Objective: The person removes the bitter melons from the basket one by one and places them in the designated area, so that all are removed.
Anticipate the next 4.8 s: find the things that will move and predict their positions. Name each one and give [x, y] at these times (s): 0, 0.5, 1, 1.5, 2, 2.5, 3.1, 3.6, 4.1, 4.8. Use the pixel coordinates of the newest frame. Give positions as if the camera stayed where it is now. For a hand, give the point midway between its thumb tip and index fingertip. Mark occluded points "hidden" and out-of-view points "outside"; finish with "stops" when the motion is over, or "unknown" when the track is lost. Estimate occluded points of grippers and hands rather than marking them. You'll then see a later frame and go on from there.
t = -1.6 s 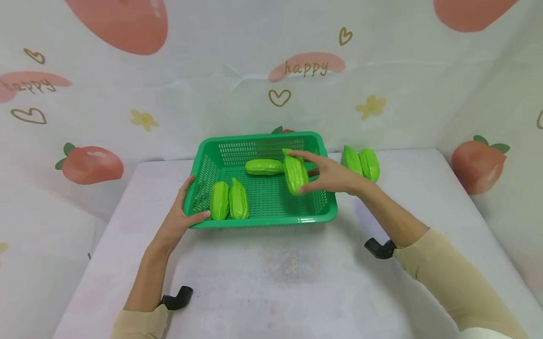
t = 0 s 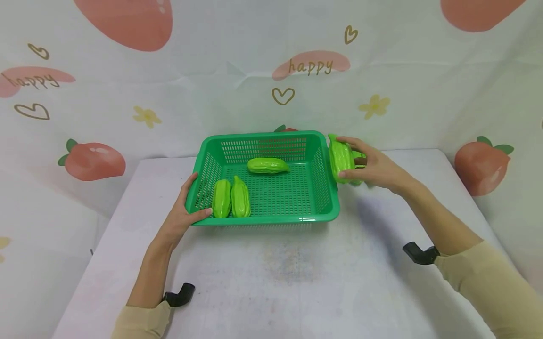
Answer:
green bitter melon: [341, 160] [355, 160] [367, 162] [380, 160] [387, 161] [393, 161] [393, 164] stops
right hand: [336, 157] [351, 156] [364, 156] [378, 154] unknown

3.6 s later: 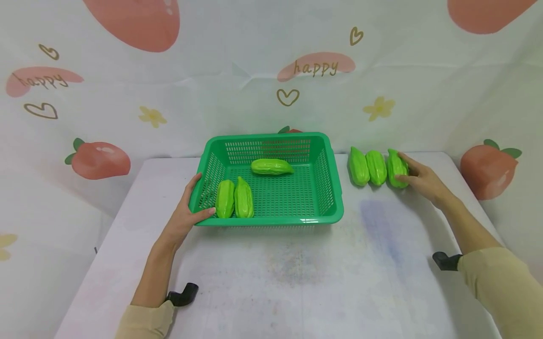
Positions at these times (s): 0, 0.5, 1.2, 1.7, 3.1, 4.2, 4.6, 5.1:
right hand: [397, 162] [395, 162] [400, 160] [402, 152] [364, 151] [332, 150] [320, 151] [308, 152]

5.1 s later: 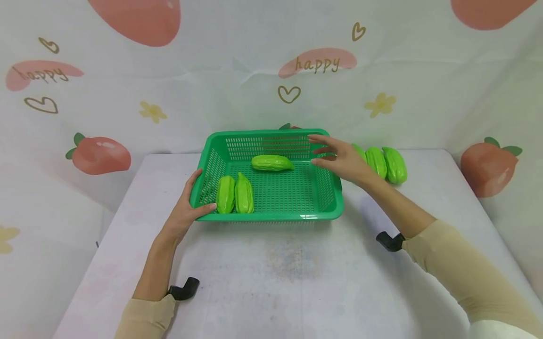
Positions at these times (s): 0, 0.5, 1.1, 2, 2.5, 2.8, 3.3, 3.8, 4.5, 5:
right hand: [309, 149] [299, 149] [288, 150] [279, 152] [276, 154] [274, 154] [270, 155] [269, 160] stops

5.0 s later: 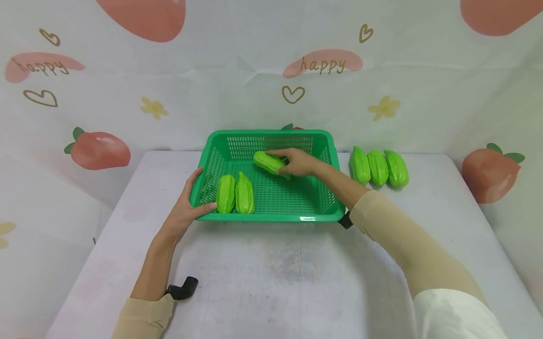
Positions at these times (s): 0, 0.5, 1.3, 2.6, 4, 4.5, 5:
green bitter melon: [271, 164] [271, 159] [276, 156] [316, 148] [363, 161] [373, 171] [376, 178]
right hand: [268, 162] [269, 158] [273, 155] [317, 146] [363, 158] [372, 169] [377, 177]

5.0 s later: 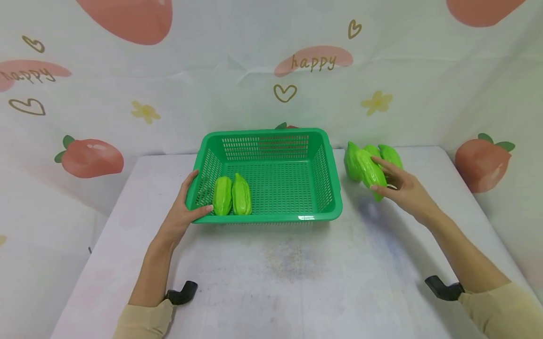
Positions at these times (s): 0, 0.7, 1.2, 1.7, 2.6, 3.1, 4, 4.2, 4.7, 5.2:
green bitter melon: [371, 173] [373, 193] [370, 202] stops
right hand: [372, 173] [374, 189] [373, 197] [372, 199] [376, 196] [380, 187] [354, 177] [344, 173] [324, 174] [300, 176]

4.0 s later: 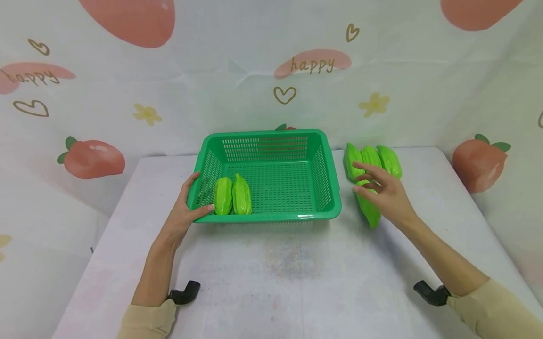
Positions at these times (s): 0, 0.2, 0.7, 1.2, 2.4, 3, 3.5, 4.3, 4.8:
right hand: [353, 177] [343, 173] [323, 174] [300, 176] [257, 187] [243, 190] [239, 190] [234, 194] [234, 196]

